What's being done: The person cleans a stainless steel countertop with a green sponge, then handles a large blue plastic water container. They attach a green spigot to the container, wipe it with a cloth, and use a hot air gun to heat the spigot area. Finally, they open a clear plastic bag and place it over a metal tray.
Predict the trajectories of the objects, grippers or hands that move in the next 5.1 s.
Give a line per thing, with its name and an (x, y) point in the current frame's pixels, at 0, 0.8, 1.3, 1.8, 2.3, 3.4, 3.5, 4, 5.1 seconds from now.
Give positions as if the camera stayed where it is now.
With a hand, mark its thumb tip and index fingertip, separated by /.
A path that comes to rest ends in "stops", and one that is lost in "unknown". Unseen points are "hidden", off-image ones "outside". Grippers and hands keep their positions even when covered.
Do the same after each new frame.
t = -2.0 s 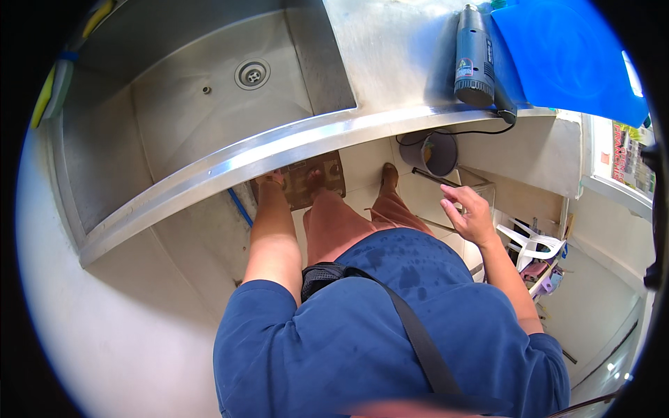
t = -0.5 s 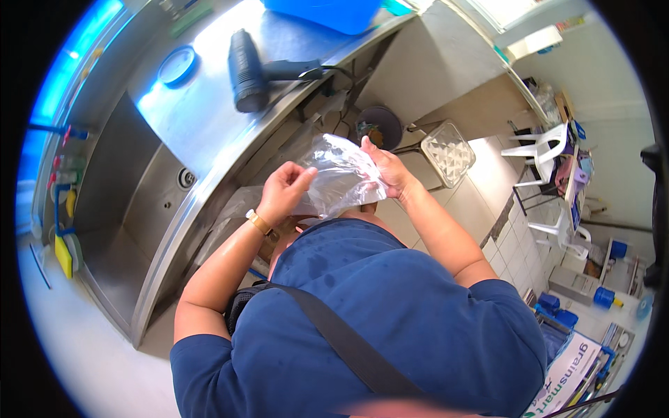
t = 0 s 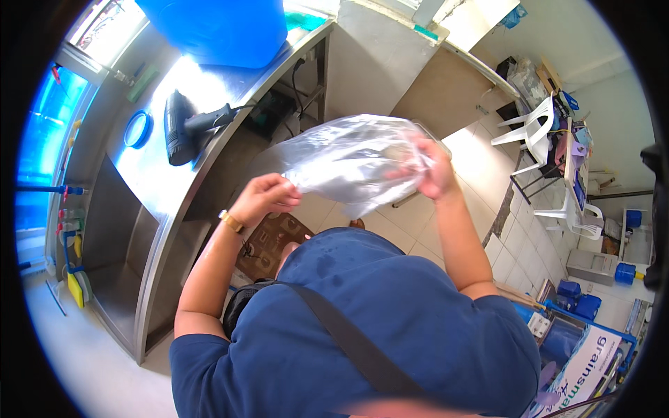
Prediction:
clear plastic bag: (353, 163) (449, 181) (456, 160) (443, 118) (423, 152) (401, 179) (403, 173) (430, 150) (396, 159)
left hand: (287, 185)/(290, 188) (354, 116)/(357, 117) (442, 136)/(431, 113) (417, 132)/(414, 137) (392, 119)/(397, 122) (349, 152)/(355, 120) (339, 162)/(338, 145) (419, 91)/(417, 86) (383, 112)/(389, 103)
right hand: (421, 136)/(401, 134) (542, 212)/(550, 207) (448, 133)/(444, 130) (441, 142)/(447, 134) (469, 153)/(463, 150) (445, 139)/(443, 135) (455, 137)/(458, 133) (523, 155)/(520, 157) (437, 173)/(447, 173)

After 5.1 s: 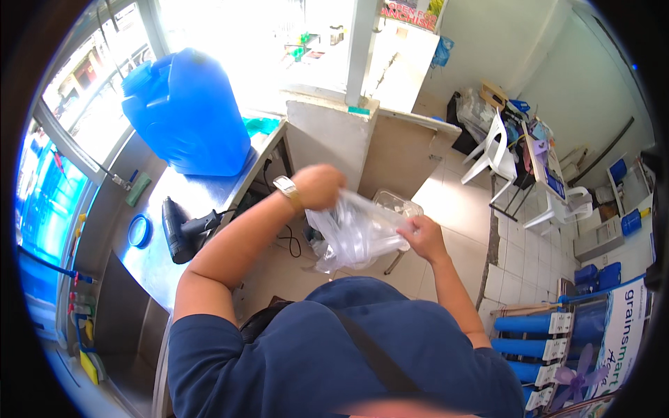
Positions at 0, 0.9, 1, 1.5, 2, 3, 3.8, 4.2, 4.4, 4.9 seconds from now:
clear plastic bag: (358, 230) (375, 212) (433, 161) (425, 195) (373, 233) (387, 185) (370, 209) (381, 227) (373, 224) (371, 224)
left hand: (334, 195)/(338, 186) (360, 128)/(361, 124) (419, 65)/(412, 43) (362, 212)/(367, 201) (310, 194)/(305, 190) (291, 179)/(297, 175) (302, 207)/(298, 187) (308, 223)/(302, 227) (284, 196)/(283, 201) (278, 217)/(275, 207)
right hand: (397, 231)/(408, 227) (463, 218)/(466, 215) (550, 147)/(552, 150) (470, 252)/(476, 250) (438, 241)/(449, 236) (440, 225)/(450, 218) (439, 236)/(449, 241) (451, 229)/(446, 224) (440, 245)/(443, 241) (433, 248)/(434, 241)

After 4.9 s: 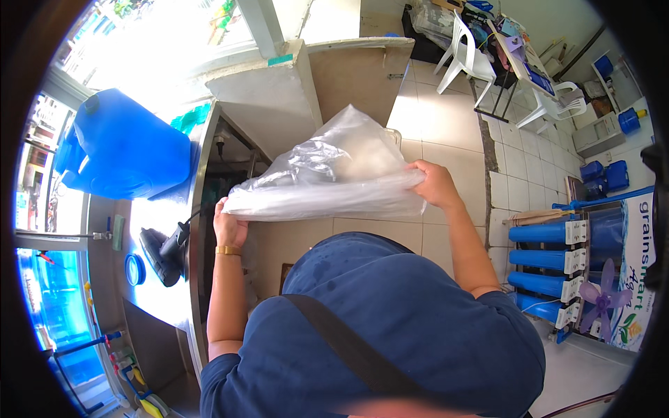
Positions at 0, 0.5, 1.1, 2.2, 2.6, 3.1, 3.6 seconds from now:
clear plastic bag: (332, 176) (320, 180) (348, 173) (375, 150) (375, 147) (369, 159) (368, 166)
left hand: (238, 203)/(231, 195) (217, 185)/(222, 178) (262, 164)/(266, 159) (319, 164)/(324, 149) (326, 145)/(328, 132) (332, 149)/(332, 148) (334, 176)/(332, 178)
right hand: (413, 181)/(412, 172) (407, 192)/(401, 166) (435, 179)/(421, 160) (419, 156)/(422, 139) (417, 169)/(422, 150) (410, 169)/(409, 157) (396, 179)/(399, 179)

